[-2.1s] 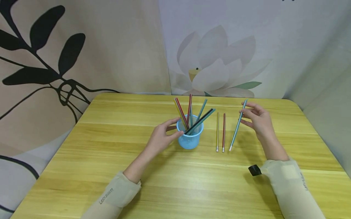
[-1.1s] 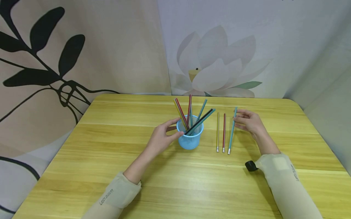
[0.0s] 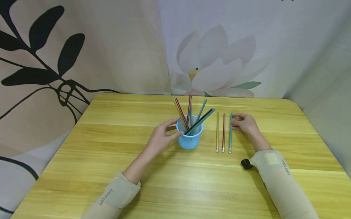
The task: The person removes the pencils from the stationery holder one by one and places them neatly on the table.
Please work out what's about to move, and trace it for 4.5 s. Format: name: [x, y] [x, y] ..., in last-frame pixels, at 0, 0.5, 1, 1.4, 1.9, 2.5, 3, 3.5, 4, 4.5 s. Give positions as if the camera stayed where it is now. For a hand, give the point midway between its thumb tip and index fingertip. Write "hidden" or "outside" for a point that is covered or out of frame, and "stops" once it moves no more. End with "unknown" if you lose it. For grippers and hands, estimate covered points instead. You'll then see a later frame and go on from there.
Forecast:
right hand: [228, 119] [228, 119] [227, 119] [227, 118] [227, 117] [224, 115] [219, 115] [211, 114] [205, 117] [204, 119]

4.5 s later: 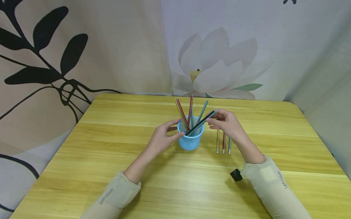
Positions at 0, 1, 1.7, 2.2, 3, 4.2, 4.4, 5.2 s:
blue pencil: [201, 123] [207, 120] [216, 115] [225, 111] [240, 113] [243, 124] [242, 126] [239, 131]
right hand: [205, 120] [213, 112] [224, 105] [234, 101] [244, 98] [243, 107] [242, 109] [236, 116]

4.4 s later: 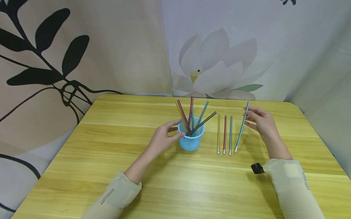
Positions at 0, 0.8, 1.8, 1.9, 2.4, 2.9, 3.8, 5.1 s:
blue pencil: [242, 127] [239, 131] [238, 134] [238, 135] [237, 135] [237, 136] [236, 136] [237, 145]
right hand: [242, 110] [236, 117] [235, 121] [234, 121] [234, 122] [234, 122] [233, 120] [216, 117]

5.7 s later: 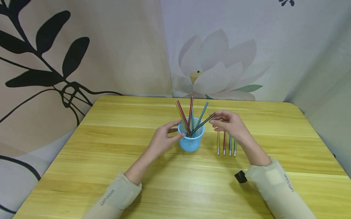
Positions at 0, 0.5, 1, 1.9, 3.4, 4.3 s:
black pencil: [201, 125] [202, 125] [204, 122] [223, 109] [251, 114] [250, 125]
right hand: [208, 119] [202, 121] [204, 118] [228, 101] [252, 102] [249, 111]

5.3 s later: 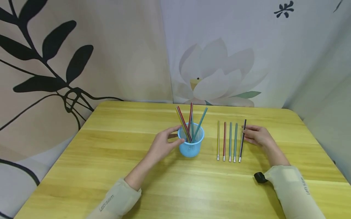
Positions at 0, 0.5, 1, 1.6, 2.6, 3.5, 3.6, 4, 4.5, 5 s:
blue pencil: [200, 125] [200, 125] [200, 125] [200, 125] [200, 125] [203, 124] [204, 123] [215, 118] [235, 113] [248, 120]
right hand: [240, 129] [239, 131] [238, 132] [232, 126] [207, 119] [202, 119] [205, 117] [219, 110] [237, 106] [248, 109]

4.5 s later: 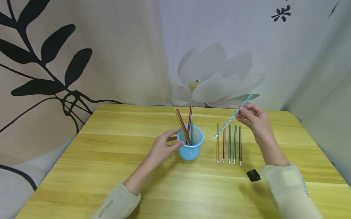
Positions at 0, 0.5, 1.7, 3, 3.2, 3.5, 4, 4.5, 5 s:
blue pencil: [233, 116] [247, 123] [249, 145] stops
blue pencil: [192, 130] [192, 130] [192, 130] [192, 130] [192, 130] [192, 130] [192, 130] [192, 130] [195, 124]
right hand: [236, 109] [247, 112] [245, 134] [243, 134] [241, 129] [231, 123] [207, 120] [190, 122] [192, 120]

